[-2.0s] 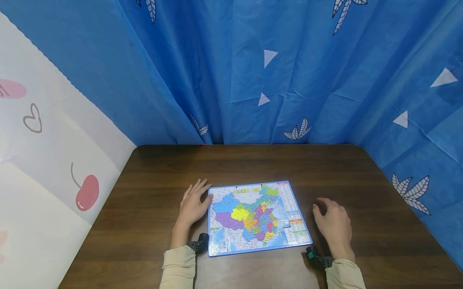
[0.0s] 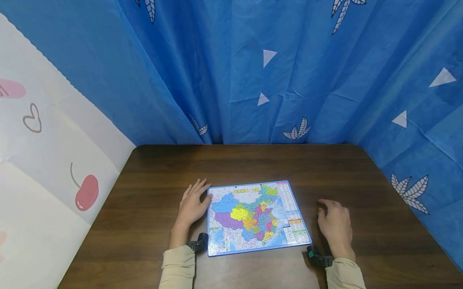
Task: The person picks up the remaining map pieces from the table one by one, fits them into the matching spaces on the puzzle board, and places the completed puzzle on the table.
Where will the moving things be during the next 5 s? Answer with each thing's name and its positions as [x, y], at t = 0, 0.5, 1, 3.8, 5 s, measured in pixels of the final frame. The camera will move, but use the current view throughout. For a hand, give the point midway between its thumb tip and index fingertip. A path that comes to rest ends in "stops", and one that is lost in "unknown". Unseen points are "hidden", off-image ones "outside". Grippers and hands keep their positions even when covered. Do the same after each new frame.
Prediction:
small magenta map puzzle piece: hidden [321, 211] [321, 211] [315, 206] [304, 201]
right hand: [323, 209] [320, 208] [319, 208] [315, 209] [304, 204]

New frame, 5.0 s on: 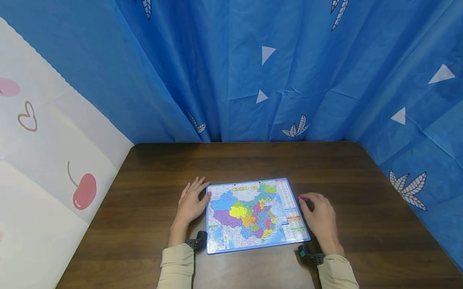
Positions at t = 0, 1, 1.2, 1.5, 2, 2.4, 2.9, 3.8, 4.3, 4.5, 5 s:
small magenta map puzzle piece: [302, 198] [289, 199] [288, 199] [284, 200] [278, 200] [275, 200] [271, 200] stops
right hand: [303, 201] [289, 202] [288, 202] [283, 203] [278, 204] [275, 204] [271, 204] [267, 206] stops

